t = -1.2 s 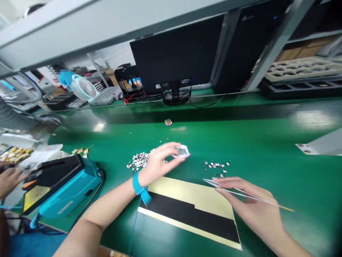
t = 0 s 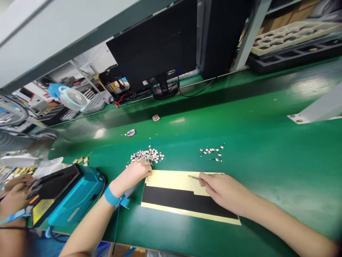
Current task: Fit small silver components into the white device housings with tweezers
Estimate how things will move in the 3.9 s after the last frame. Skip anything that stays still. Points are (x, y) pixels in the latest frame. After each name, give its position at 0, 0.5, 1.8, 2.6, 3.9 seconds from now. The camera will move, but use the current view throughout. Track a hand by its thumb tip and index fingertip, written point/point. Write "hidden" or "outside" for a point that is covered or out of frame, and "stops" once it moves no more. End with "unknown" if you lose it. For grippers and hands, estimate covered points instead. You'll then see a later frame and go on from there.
metal tweezers with yellow end: (202, 180) (201, 199) (216, 164) (213, 162) (202, 194)
left hand: (153, 172)/(150, 176) (198, 171)/(197, 168) (196, 167)/(196, 164) (199, 170)/(198, 168) (172, 150)/(171, 151)
right hand: (208, 183)/(203, 188) (195, 199)/(195, 192) (198, 167)/(201, 170) (198, 168)/(206, 172) (194, 196)/(197, 190)

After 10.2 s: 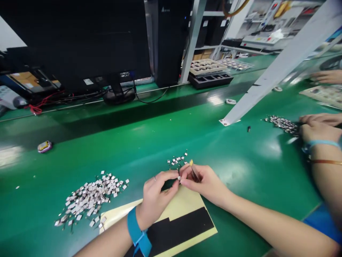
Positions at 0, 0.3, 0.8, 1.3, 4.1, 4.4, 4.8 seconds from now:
metal tweezers with yellow end: (195, 173) (196, 173) (193, 169) (194, 160) hidden (186, 174) (188, 180)
small silver component: (179, 178) (179, 179) (180, 182) (183, 170) hidden hidden hidden
left hand: (177, 182)/(178, 178) (178, 184)/(179, 179) (180, 187)/(180, 182) (126, 182)/(127, 183) unknown
right hand: (181, 181)/(184, 184) (180, 182)/(185, 184) (180, 183)/(186, 181) (184, 170)/(188, 170) unknown

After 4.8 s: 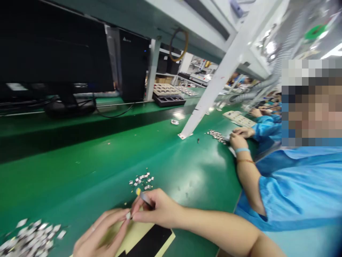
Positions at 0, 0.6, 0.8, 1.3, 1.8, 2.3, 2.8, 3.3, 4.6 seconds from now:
metal tweezers with yellow end: (148, 200) (145, 201) (144, 203) (146, 192) (156, 180) outside outside (146, 221) (142, 199)
small silver component: (128, 216) (128, 215) (127, 215) (128, 216) (143, 190) hidden hidden hidden hidden
left hand: (128, 222)/(130, 214) (126, 220)/(127, 212) (126, 220)/(127, 213) (127, 221)/(126, 213) (80, 229)/(89, 216) (52, 234)/(55, 243) (58, 228)/(74, 224) (49, 227)/(73, 220) (123, 221)/(123, 210)
right hand: (131, 225)/(133, 218) (128, 217)/(132, 218) (129, 217)/(133, 218) (128, 218)/(143, 208) (145, 191)/(148, 190) (139, 254)/(124, 252) (140, 246)/(129, 255) (138, 223)/(143, 224) (125, 217)/(130, 219)

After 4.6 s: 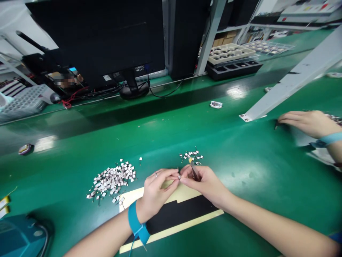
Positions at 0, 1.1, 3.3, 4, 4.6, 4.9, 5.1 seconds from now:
metal tweezers with yellow end: (194, 170) (211, 151) hidden (196, 177) (198, 171) (197, 173) (196, 173)
small silver component: (179, 176) (199, 153) hidden hidden hidden hidden hidden
left hand: (178, 180)/(179, 173) (151, 158)/(155, 153) (187, 188)/(186, 178) (185, 186)/(186, 187) (181, 182)/(182, 182) stops
right hand: (180, 178)/(183, 181) (199, 158)/(201, 159) (179, 177)/(176, 174) (187, 179)/(190, 174) (183, 178)/(186, 182) (183, 181)/(185, 183) (182, 182)/(185, 184)

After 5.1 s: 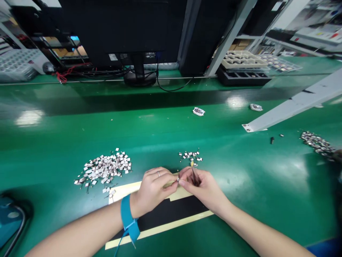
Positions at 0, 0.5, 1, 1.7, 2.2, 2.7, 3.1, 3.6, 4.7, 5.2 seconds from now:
metal tweezers with yellow end: (195, 174) (196, 170) (202, 174) (173, 218) (199, 189) (204, 179) (202, 178) (199, 179) (191, 177) (192, 189)
small silver component: hidden hidden hidden hidden (170, 165) (184, 182) (182, 184) (182, 179) (176, 171) (179, 177)
left hand: (178, 182)/(178, 183) (180, 185)/(180, 185) (130, 148)/(136, 147) (128, 156)/(127, 161) (172, 164)/(166, 164) (186, 187)/(184, 183) (185, 190)/(184, 188) (184, 188)/(187, 194) (174, 174)/(175, 164) (183, 186)/(181, 170)
right hand: (179, 181)/(182, 183) (180, 183)/(184, 181) (190, 175)/(191, 173) (178, 201)/(172, 203) (181, 186)/(186, 174) (189, 173)/(192, 165) (187, 174)/(192, 168) (185, 179)/(194, 174) (182, 171)/(180, 161) (182, 177)/(179, 169)

